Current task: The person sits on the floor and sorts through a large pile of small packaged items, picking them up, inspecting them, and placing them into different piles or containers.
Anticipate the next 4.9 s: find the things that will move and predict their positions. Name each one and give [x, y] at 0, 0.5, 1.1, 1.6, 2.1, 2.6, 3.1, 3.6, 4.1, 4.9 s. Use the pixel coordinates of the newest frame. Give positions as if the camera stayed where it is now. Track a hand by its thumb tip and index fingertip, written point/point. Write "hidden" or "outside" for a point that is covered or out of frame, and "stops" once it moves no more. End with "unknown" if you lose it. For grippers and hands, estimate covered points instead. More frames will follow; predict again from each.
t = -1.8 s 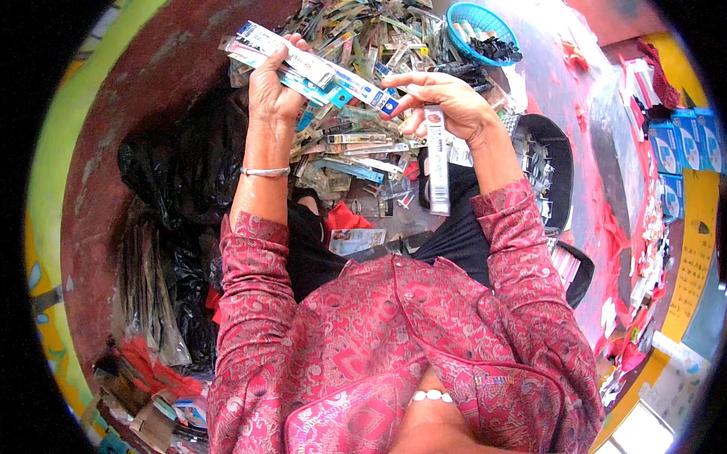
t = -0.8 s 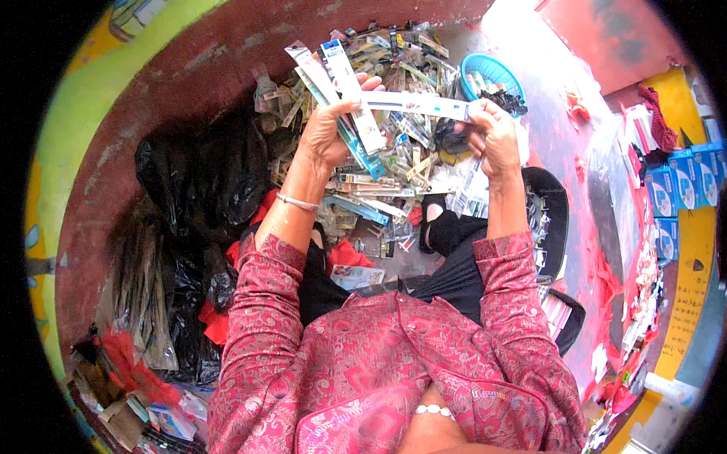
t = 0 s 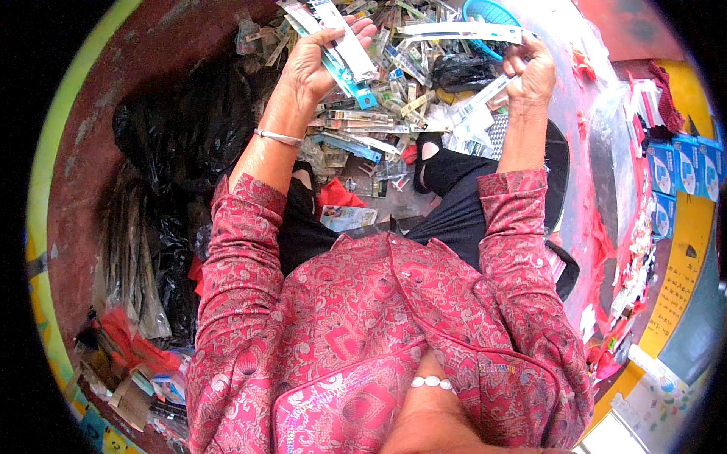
bunch of slim packaged cosmetic pencils: [338, 48] [362, 53] [399, 65] [391, 53] [398, 55] [354, 60] [324, 41] [379, 63] [397, 76] [331, 49]
grey-white slim packet with barcode: [482, 98] [495, 113] [483, 110] [469, 101] [473, 108] [450, 119] [456, 117] [464, 114] hidden hidden
left hand: [344, 32]/[354, 20] [375, 51]/[398, 46] [408, 82]/[423, 76] [403, 79]/[413, 53] [407, 74]/[421, 64] [349, 29]/[361, 25] [310, 19]/[328, 15] [388, 54]/[407, 55] [414, 77]/[427, 77] [327, 22]/[336, 22]
right hand: [525, 33]/[524, 39] [473, 43]/[469, 46] [457, 10]/[451, 13] [452, 27]/[453, 23] [451, 29]/[449, 18] [420, 49]/[425, 63] [372, 117]/[364, 109] [461, 26]/[456, 34] [434, 26]/[440, 22] [367, 126]/[366, 120]

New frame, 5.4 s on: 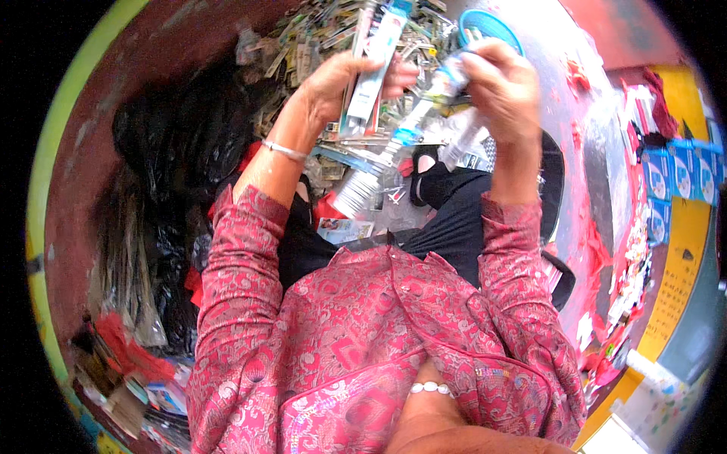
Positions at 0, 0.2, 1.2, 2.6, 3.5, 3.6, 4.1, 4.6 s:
bunch of slim packaged cosmetic pencils: [373, 66] [394, 84] [393, 83] [373, 86] [393, 91] [395, 104] [358, 123] [348, 112]
white wiping cloth: hidden hidden hidden [512, 229] [515, 206] [530, 184] [337, 57] [389, 27]
left hand: [381, 59]/[398, 59] [401, 76]/[419, 77] [395, 65]/[418, 80] [378, 82]/[392, 74] [405, 87]/[411, 86] [410, 103]/[413, 102] [385, 125]/[391, 111] [373, 108]/[378, 97]
right hand: [464, 58]/[461, 57] [438, 53]/[438, 52] [438, 46]/[441, 43] [448, 19]/[452, 22] [519, 200]/[518, 200] [535, 172]/[537, 157] [373, 42]/[384, 39] [367, 62]/[369, 36]

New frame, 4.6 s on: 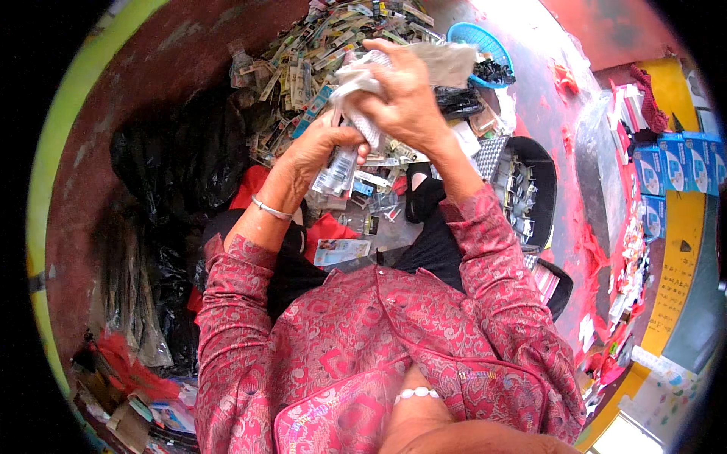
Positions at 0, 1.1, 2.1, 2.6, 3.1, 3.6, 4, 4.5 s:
bunch of slim packaged cosmetic pencils: [344, 142] [356, 115] [361, 119] [381, 114] [375, 123] [384, 126] [364, 111] [361, 111]
white wiping cloth: [381, 75] [452, 67] [378, 138] [417, 123] [466, 84] [457, 98] [427, 130] [435, 124]
left hand: [367, 138]/[373, 126] [371, 118]/[375, 121] [356, 137]/[381, 138] [370, 107]/[395, 125] [382, 135]/[396, 123] [387, 146]/[402, 121] [376, 119]/[385, 103] [378, 117]/[394, 104]
right hand: [360, 93]/[362, 66] [489, 42]/[485, 39] [415, 84]/[349, 65] [383, 76]/[381, 77] [466, 39]/[467, 53] [447, 40]/[458, 45] [384, 90]/[385, 90] [405, 81]/[403, 74]

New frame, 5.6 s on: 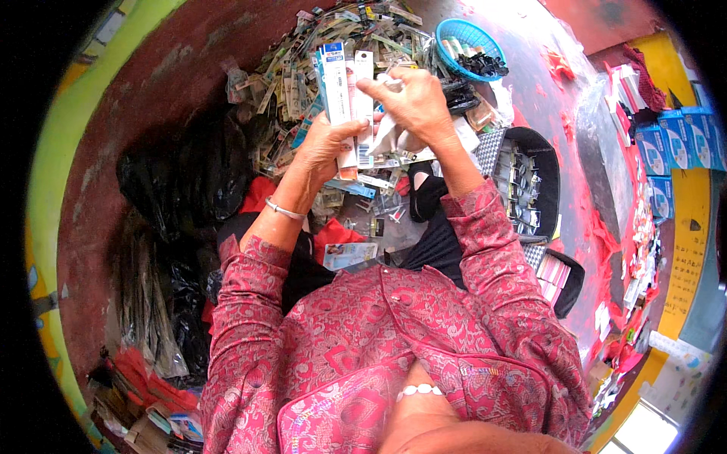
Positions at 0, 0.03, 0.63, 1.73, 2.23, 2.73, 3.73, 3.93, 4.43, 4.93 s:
bunch of slim packaged cosmetic pencils: [344, 110] [345, 110] [359, 112] [338, 105] [315, 102] [331, 108] [354, 118] [346, 110] [331, 115] [355, 109]
white wiping cloth: [394, 127] [389, 129] [388, 116] [354, 99] [423, 133] [400, 130] [418, 66] [439, 101] [418, 135] [404, 136]
left hand: [367, 124]/[367, 105] [367, 123]/[367, 104] [378, 120]/[380, 111] [358, 115]/[359, 101] [335, 101]/[338, 95] [356, 117]/[364, 110] [372, 149]/[372, 126] [366, 132]/[366, 112] [347, 114]/[355, 111] [371, 139]/[377, 120]
right hand: [368, 85]/[392, 91] [364, 88]/[390, 92] [378, 83]/[393, 73] [357, 85]/[365, 75] [404, 105]/[404, 96] [378, 89]/[378, 84] [406, 41]/[427, 41] [428, 51]/[428, 68] [389, 90]/[390, 92] [383, 96]/[389, 96]

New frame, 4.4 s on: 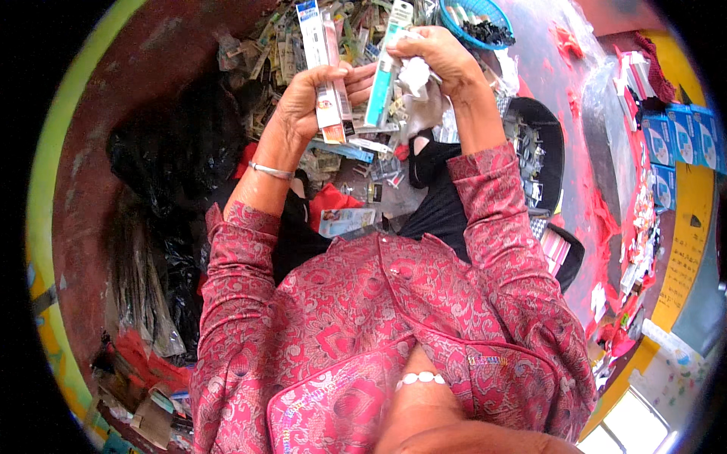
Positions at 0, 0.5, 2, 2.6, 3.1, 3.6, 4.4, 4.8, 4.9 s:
bunch of slim packaged cosmetic pencils: [325, 73] [351, 67] [342, 75] [327, 69] [315, 67] [315, 67] [333, 70] [354, 79] [354, 79]
white wiping cloth: [419, 95] [404, 96] [429, 50] [428, 49] [380, 122] [397, 123] [422, 124] [395, 102] [398, 105]
left hand: [343, 71]/[351, 69] [369, 98]/[376, 79] [362, 74]/[366, 71] [354, 67]/[353, 63] [336, 60]/[335, 53] [339, 74]/[344, 46] [355, 75]/[369, 55] [376, 93]/[381, 83] [375, 88]/[380, 79]
right hand: [389, 47]/[390, 50] [383, 54]/[388, 54] [432, 6]/[436, 12] [429, 6]/[436, 16] [349, 101]/[352, 97] [363, 84]/[371, 96] [378, 81]/[400, 97] [362, 62]/[366, 65] [367, 59]/[368, 62]

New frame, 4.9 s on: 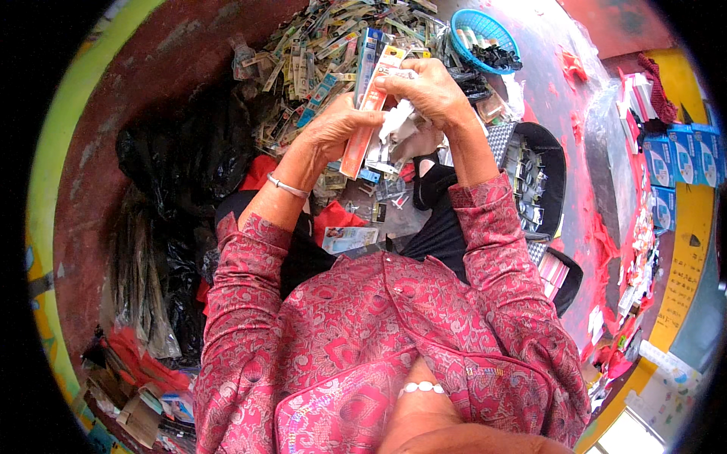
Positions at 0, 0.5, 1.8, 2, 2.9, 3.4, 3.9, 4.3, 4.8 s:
bunch of slim packaged cosmetic pencils: [368, 102] [366, 101] [344, 82] [371, 91] [370, 98] [369, 97] [369, 103] [369, 97] [363, 95]
white wiping cloth: [409, 131] [418, 120] [432, 116] [419, 126] [410, 131] [408, 123] [414, 120] [390, 79] [458, 76]
left hand: [388, 112]/[393, 103] [381, 104]/[387, 96] [365, 92]/[367, 86] [378, 101]/[379, 97] [386, 122]/[390, 114] [378, 121]/[394, 105] [381, 97]/[392, 101] [388, 107]/[389, 98] [380, 107]/[388, 93]
right hand: [382, 84]/[382, 86] [400, 72]/[397, 70] [412, 67]/[410, 77] [403, 73]/[400, 72] [388, 87]/[392, 95] [381, 74]/[398, 75] [395, 69]/[399, 73] [398, 68]/[409, 60] [463, 44]/[464, 45]

